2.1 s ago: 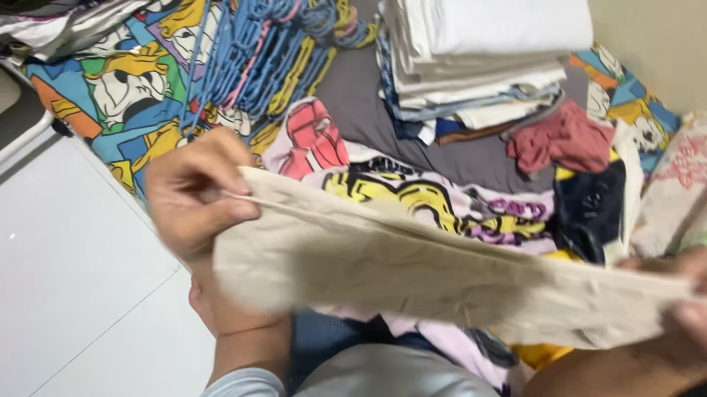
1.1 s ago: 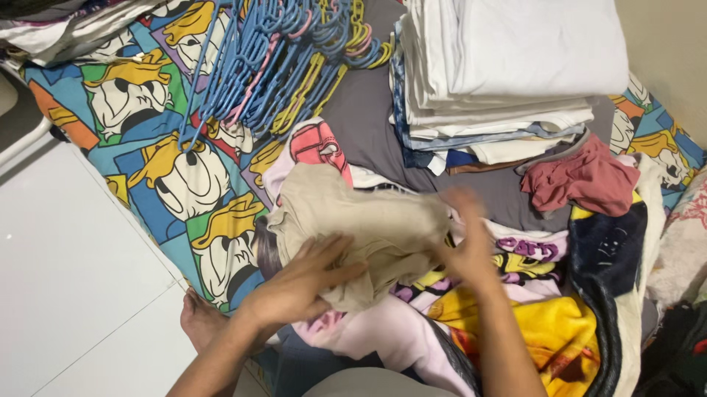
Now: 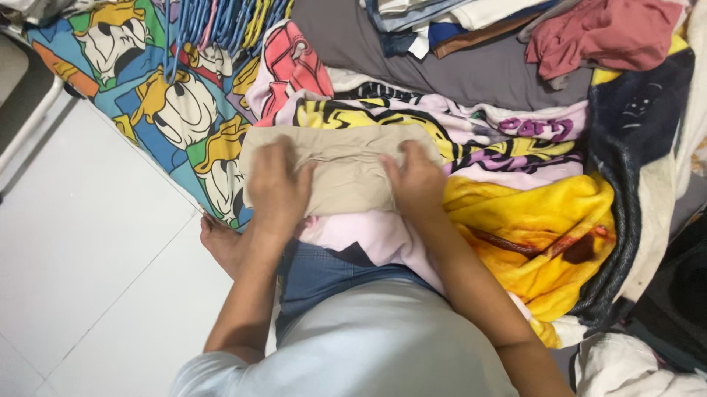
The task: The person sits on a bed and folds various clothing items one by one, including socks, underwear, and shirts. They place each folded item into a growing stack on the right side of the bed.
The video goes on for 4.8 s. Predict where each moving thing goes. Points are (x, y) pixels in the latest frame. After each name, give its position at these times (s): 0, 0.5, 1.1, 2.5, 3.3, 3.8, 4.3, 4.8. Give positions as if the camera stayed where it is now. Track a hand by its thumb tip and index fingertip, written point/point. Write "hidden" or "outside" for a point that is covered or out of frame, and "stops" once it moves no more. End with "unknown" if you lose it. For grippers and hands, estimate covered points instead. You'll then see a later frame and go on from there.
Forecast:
beige underwear: (342, 169) (347, 166) (353, 154) outside outside outside stops
pink underwear: (602, 35) (602, 35) (602, 35) (602, 35) (602, 35) (602, 35) (602, 35) (603, 52)
left hand: (311, 164)/(286, 141) (268, 161)/(242, 134) (301, 162)/(302, 157) outside outside outside (522, 69)/(517, 31) (572, 10)/(576, 4)
right hand: (380, 155)/(400, 145) (430, 159)/(444, 134) (326, 189)/(328, 148) outside outside outside (658, 204)/outside (604, 170)/(645, 139)

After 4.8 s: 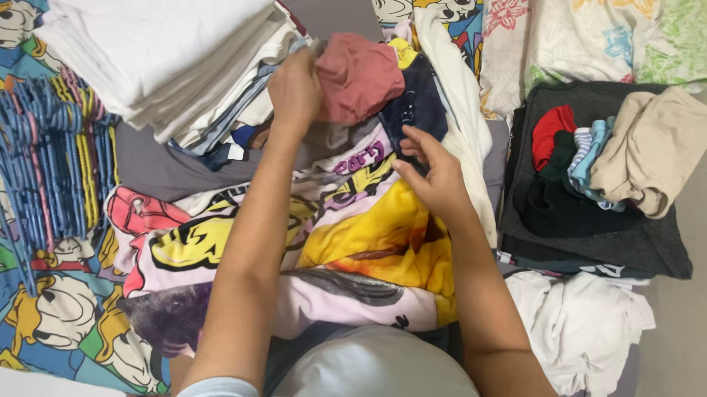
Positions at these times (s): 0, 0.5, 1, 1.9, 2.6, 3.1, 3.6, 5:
pink underwear: (356, 77) (338, 229) (364, 204) (394, 246) (398, 251) (408, 222) (433, 211) (652, 147)
left hand: (312, 63)/(313, 58) (348, 206)/(376, 174) (333, 187)/(348, 144) (303, 221)/(313, 214) (309, 253)/(327, 247) (367, 257)/(380, 205) (407, 234)/(419, 181) (638, 168)/(653, 136)
right hand: (395, 164)/(406, 128) (371, 197)/(364, 175) (426, 225)/(422, 211) (515, 252)/(500, 235) (513, 291)/(491, 280) (419, 260)/(448, 216) (457, 235)/(444, 207) (662, 150)/(690, 134)

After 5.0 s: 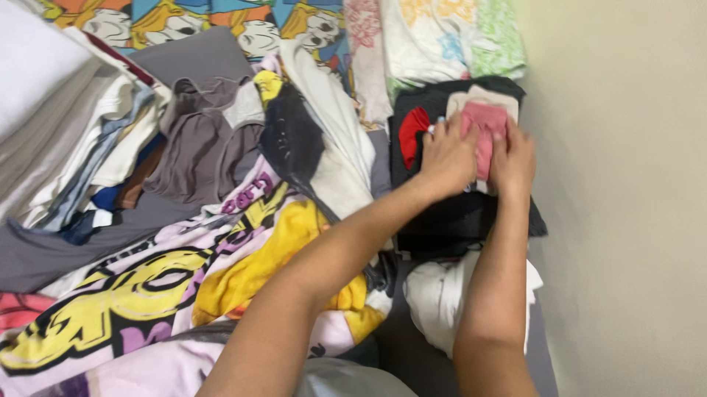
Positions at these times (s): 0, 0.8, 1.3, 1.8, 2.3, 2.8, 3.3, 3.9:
pink underwear: (484, 132) (461, 140) stops
gray-mauve underwear with white lining: (207, 138) (207, 138) (227, 133) (226, 165) (226, 206) (246, 151) (277, 174) (299, 198)
left hand: (477, 153)/(480, 123) (207, 153)/(176, 128) (196, 192)/(187, 182) (204, 253)/(206, 237) (180, 198)/(156, 154) (95, 180)/(67, 99) (182, 280)/(85, 155) (209, 235)/(224, 202)
right hand: (499, 131)/(515, 113) (252, 182)/(253, 153) (208, 183)/(211, 158) (224, 163)/(241, 151) (185, 175)/(184, 164) (149, 142)/(156, 127) (174, 225)/(198, 91) (278, 191)/(304, 124)

